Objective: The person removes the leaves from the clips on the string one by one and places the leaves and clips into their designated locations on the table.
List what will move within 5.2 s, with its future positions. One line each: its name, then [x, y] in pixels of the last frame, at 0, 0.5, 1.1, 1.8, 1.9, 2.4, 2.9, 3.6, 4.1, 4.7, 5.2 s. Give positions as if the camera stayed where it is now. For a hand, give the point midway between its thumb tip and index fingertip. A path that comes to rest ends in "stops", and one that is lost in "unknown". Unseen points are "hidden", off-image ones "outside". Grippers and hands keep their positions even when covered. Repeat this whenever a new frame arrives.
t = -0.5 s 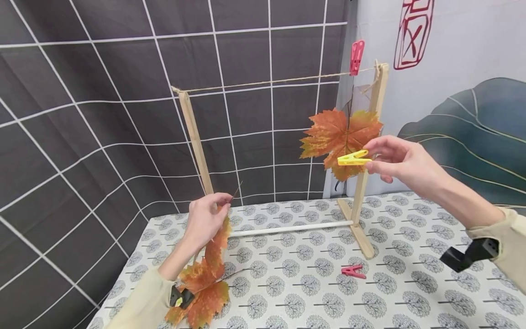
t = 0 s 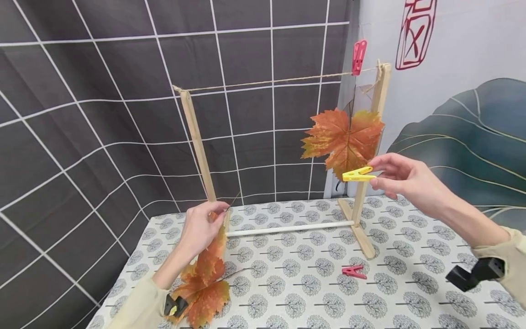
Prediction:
orange maple leaf: [211, 260] [207, 267] [204, 274] [200, 282] [200, 283] [198, 287] [194, 295] [193, 295] [187, 291] [183, 289] [181, 289]
yellow clothespin: [359, 175] [361, 195] [364, 206] [364, 220] [365, 223] [365, 237] [364, 252] [363, 267] [363, 271] [363, 276] [362, 278]
left hand: [228, 210] [227, 220] [224, 229] [223, 241] [223, 242] [223, 248] [224, 252] [226, 258] [228, 263] [230, 267] [232, 271]
right hand: [375, 176] [376, 196] [379, 207] [380, 222] [380, 224] [381, 238] [379, 254] [377, 269] [376, 275] [376, 279] [375, 280]

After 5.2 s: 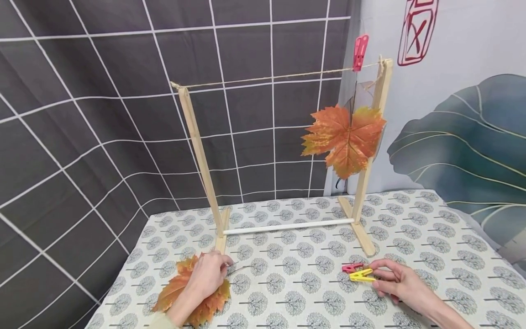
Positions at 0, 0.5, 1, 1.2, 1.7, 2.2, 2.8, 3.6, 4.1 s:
left hand: [231, 269] [232, 272] [234, 274] [234, 275] [235, 274] [236, 261] [257, 229] [299, 156] [315, 140]
right hand: [375, 278] [373, 281] [372, 283] [372, 283] [372, 283] [372, 279] [384, 238] [392, 141] [394, 112]

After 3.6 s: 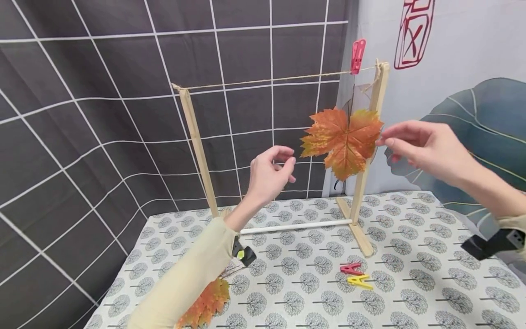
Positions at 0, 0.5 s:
left hand: [298, 157] [314, 141]
right hand: [389, 143] [391, 115]

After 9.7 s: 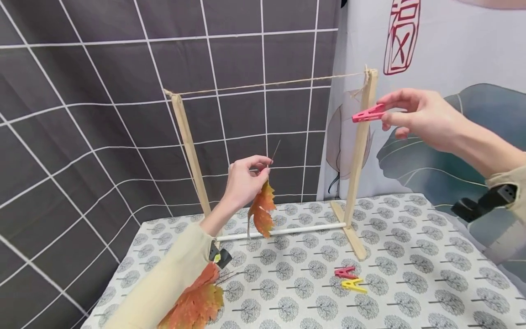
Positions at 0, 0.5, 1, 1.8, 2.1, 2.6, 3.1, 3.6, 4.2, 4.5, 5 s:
orange maple leaf: [262, 208] [246, 225] [232, 239] [205, 270] [199, 275] [192, 284] [187, 292] [185, 296] [181, 298] stops
pink-red clothespin: [369, 113] [365, 140] [368, 159] [363, 195] [360, 207] [361, 221] [362, 235] [362, 248] [363, 265] [361, 273] [365, 283]
left hand: [273, 166] [261, 182] [250, 197] [234, 218] [231, 227] [223, 238] [217, 248] [215, 255] [215, 264] [215, 268] [218, 272]
right hand: [386, 111] [382, 140] [383, 161] [378, 196] [376, 208] [377, 223] [378, 237] [377, 251] [379, 267] [378, 275] [380, 284]

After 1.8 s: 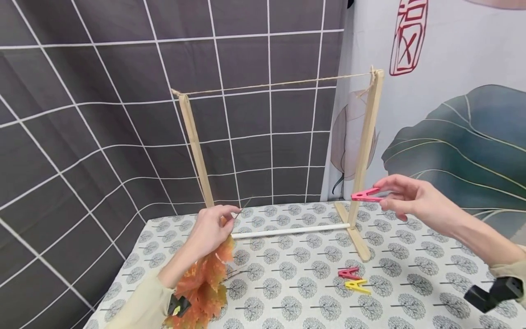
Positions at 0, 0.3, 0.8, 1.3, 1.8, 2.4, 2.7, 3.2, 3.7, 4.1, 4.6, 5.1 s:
orange maple leaf: [210, 268] [204, 272] [196, 281] [192, 289] [190, 293] [186, 295] stops
pink-red clothespin: [367, 196] [365, 208] [366, 222] [366, 235] [366, 249] [367, 266] [365, 274] [369, 284] [369, 289] [367, 291] stops
left hand: [239, 217] [235, 225] [228, 237] [221, 246] [219, 253] [219, 262] [220, 266] [222, 270] [223, 273] [225, 274] stops
right hand: [383, 196] [381, 209] [382, 224] [382, 238] [382, 252] [383, 268] [382, 277] [384, 285] [382, 290] [380, 293] [378, 296] [377, 298]

